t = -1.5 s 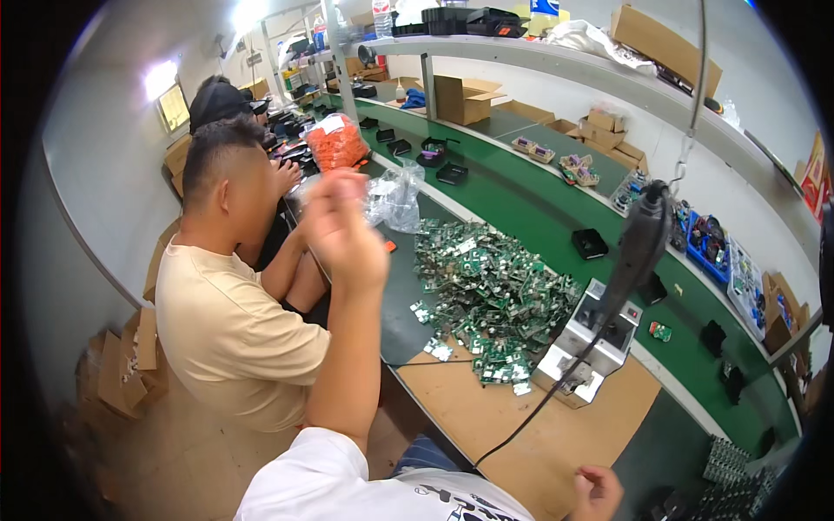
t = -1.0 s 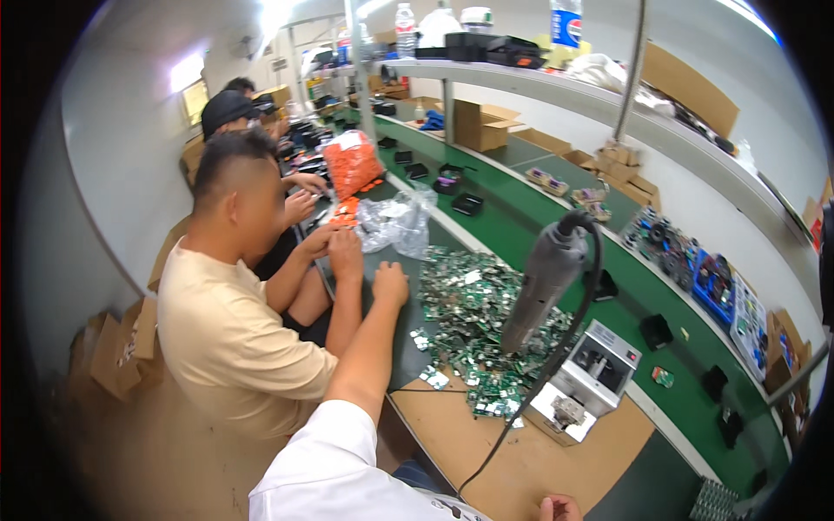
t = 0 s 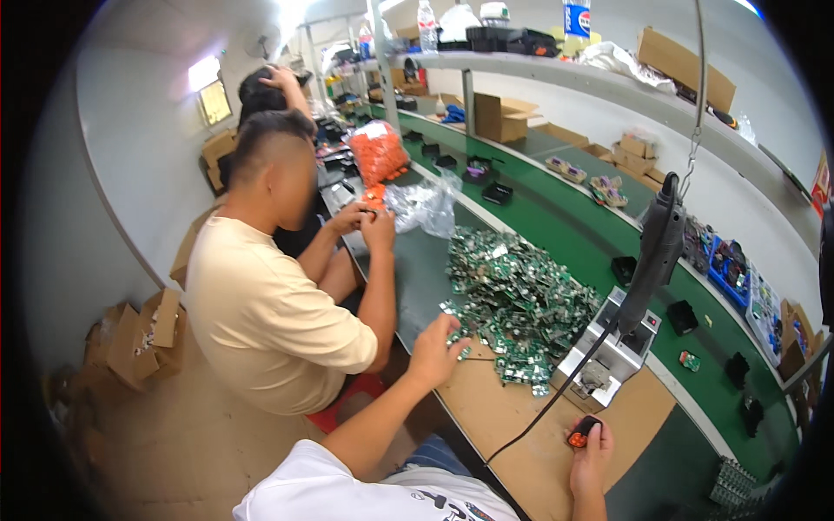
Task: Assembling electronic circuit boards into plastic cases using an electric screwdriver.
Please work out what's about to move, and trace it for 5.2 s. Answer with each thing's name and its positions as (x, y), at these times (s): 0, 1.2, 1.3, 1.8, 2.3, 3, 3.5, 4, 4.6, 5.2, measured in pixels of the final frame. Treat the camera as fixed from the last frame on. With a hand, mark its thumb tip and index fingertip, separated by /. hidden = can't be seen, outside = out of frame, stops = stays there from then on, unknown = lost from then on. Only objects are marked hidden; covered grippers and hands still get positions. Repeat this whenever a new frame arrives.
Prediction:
grey electric screwdriver: (655, 250) (655, 250) (655, 250) (655, 250) (655, 250) (652, 251) (624, 305) (550, 374) (550, 397) (546, 152)
black plastic case with orange buttons: (584, 432) (600, 442) (600, 439) (609, 429) (606, 440) (606, 443) (593, 442) (593, 439) (593, 443) (616, 427)
small green circuit board: (459, 344) (591, 455) (590, 451) (592, 452) (595, 453) (605, 446) (589, 445) (588, 444) (591, 444) hidden
left hand: (467, 340)/(454, 327) (590, 452)/(584, 435) (591, 451)/(583, 433) (605, 445)/(609, 429) (603, 451)/(600, 438) (682, 287)/(676, 258) (649, 315)/(633, 338) (566, 391)/(603, 394) (596, 412)/(613, 407) (590, 384)/(578, 400)
right hand: (599, 426)/(591, 418) (610, 444)/(608, 441) (608, 447)/(607, 441) (617, 451)/(621, 440) (613, 456)/(619, 446) (630, 436)/(609, 431) (620, 429)/(584, 428) (619, 429)/(581, 431) (617, 431)/(587, 432) (620, 432)/(620, 424)

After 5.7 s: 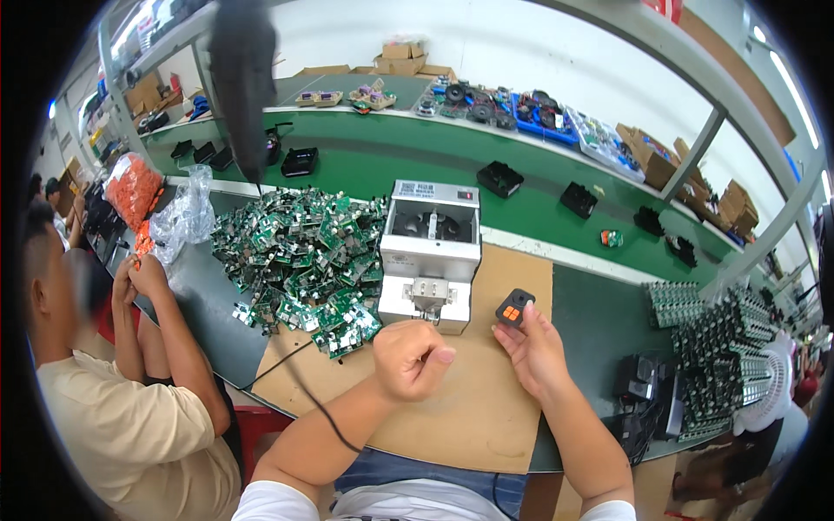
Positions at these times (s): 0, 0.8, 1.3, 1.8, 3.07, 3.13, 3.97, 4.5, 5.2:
black plastic case with orange buttons: (515, 307) (554, 250) (574, 217) stops
green circuit board panel: hidden hidden hidden hidden hidden hidden (767, 404) (766, 396) (743, 384)
left hand: (453, 344)/(437, 356) (443, 350)/(439, 347) (364, 350)/(389, 346) (304, 307)/(339, 317) (428, 336)/(427, 338) (437, 344)/(435, 344) (427, 363)/(425, 351) (451, 359)/(442, 356) (421, 367)/(420, 352)
right hand: (532, 305)/(517, 308) (557, 274)/(542, 269) (623, 318)/(633, 311) (769, 390)/(752, 403) unknown

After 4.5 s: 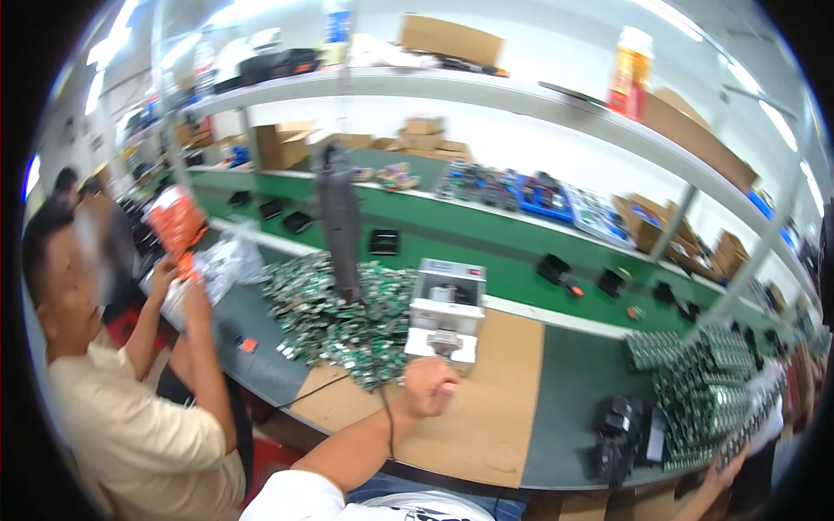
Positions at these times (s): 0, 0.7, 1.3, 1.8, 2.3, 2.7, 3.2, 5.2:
green circuit board panel: (752, 417) (719, 407) (680, 397) (603, 409) (550, 394) (553, 344) (556, 335) (559, 332)
left hand: (459, 382)/(452, 384) (438, 386)/(435, 382) (556, 411)/(557, 376) (590, 388)/(582, 366) (569, 346)/(556, 342) (559, 332)/(553, 315) (548, 336)/(542, 313) (553, 334)/(542, 319)
right hand: (726, 453)/(749, 443) (724, 426)/(720, 414) (680, 418)/(667, 417) (648, 368)/(605, 384) (578, 379)/(586, 391) (573, 358)/(569, 351) (558, 335)/(568, 322) (556, 340)/(576, 319)

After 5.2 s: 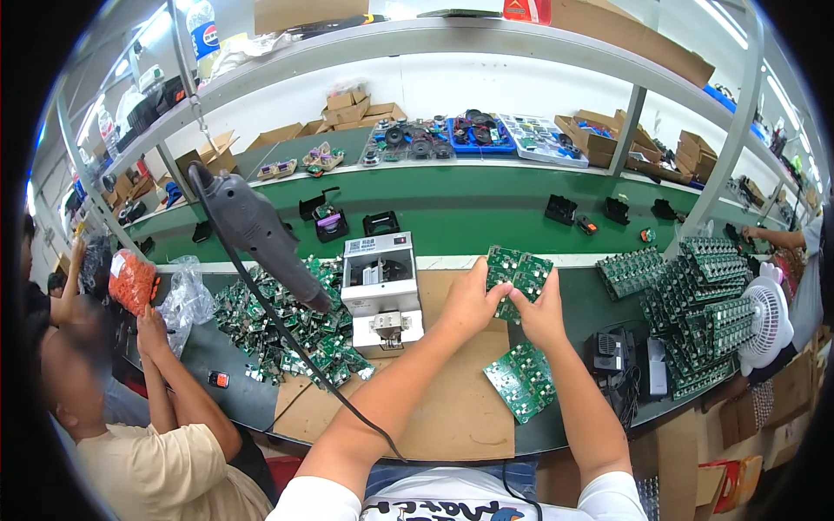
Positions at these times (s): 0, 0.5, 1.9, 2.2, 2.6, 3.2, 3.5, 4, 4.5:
green circuit board panel: (517, 280) (497, 296) (479, 290) stops
green circuit board panel section: (523, 382) (523, 382) (510, 330) (517, 325) (524, 294) (505, 303) (501, 291) (497, 301) (497, 301)
green circuit board strip: hidden (467, 261) (455, 291) stops
black plastic case with orange buttons: (218, 379) (218, 379) (218, 379) (218, 379) (218, 379) (218, 379) (218, 379) (256, 388) (315, 398)
left hand: (508, 285)/(493, 271) (478, 281)/(453, 267) (502, 336)/(491, 320) (504, 331)/(488, 321) (510, 294)/(494, 283) (483, 280)/(461, 272) (388, 350)/(381, 344) (230, 365)/(228, 365) (320, 393)/(304, 383)
right hand: (515, 290)/(532, 261) (486, 289)/(504, 273) (514, 319)/(526, 312) (517, 314)/(529, 311) (522, 271)/(525, 268) (516, 273)/(526, 268) (509, 278)/(519, 265) (476, 338)/(477, 322) (392, 374)/(378, 377)

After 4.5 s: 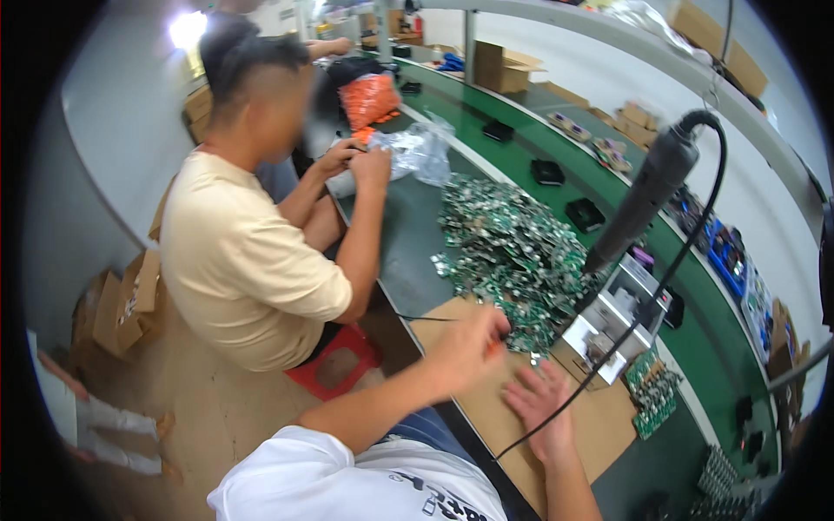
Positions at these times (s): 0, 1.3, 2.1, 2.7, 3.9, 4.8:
grey electric screwdriver: (645, 195) (645, 195) (645, 195) (645, 195) (645, 195) (580, 244)
black plastic case with orange buttons: (493, 344) (592, 417) (606, 413) (600, 412) (598, 426) (707, 311)
small green circuit board: hidden (517, 378) (599, 418) (595, 419) (598, 431) hidden
left hand: (497, 342)/(494, 322) (510, 380)/(515, 362) (600, 419)/(618, 383) (592, 420)/(599, 400) (615, 309)/(590, 288) (543, 269)/(573, 301)
right hand: (563, 385)/(546, 374) (602, 416)/(592, 406) (608, 421)/(608, 408) (600, 420)/(607, 408) (614, 425)/(606, 418) (689, 309)/(700, 311)

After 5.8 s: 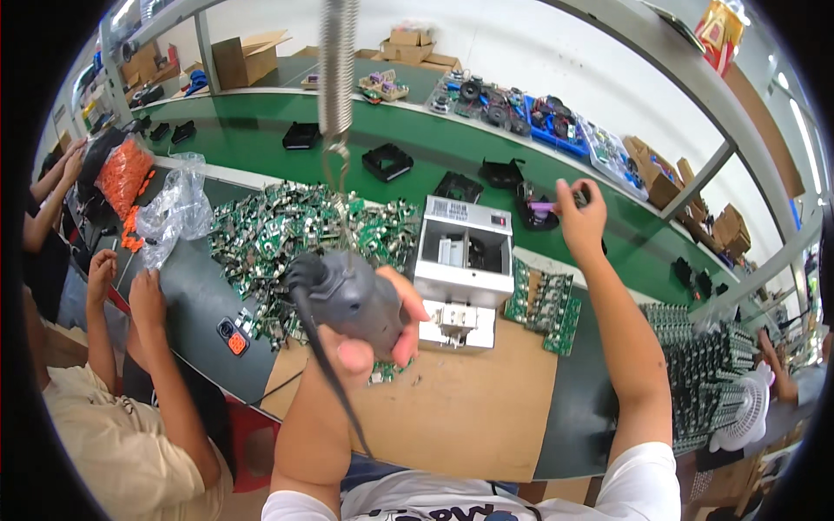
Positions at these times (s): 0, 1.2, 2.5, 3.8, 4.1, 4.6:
grey electric screwdriver: (354, 302) (405, 210) (372, 398) (280, 97) stops
black plastic case with orange buttons: (580, 198) (505, 386) (495, 390) (548, 265) (540, 196) hidden
left hand: (345, 365)/(413, 316) (477, 264)/(491, 265) (482, 466)/(518, 377) (363, 425)/(356, 435) (300, 384)/(291, 390) (253, 347)/(211, 318)
right hand: (558, 200)/(565, 203) (531, 354)/(493, 377) (518, 356)/(485, 382) (570, 242)/(544, 254) (562, 176)/(522, 201) (612, 253)/(591, 252)

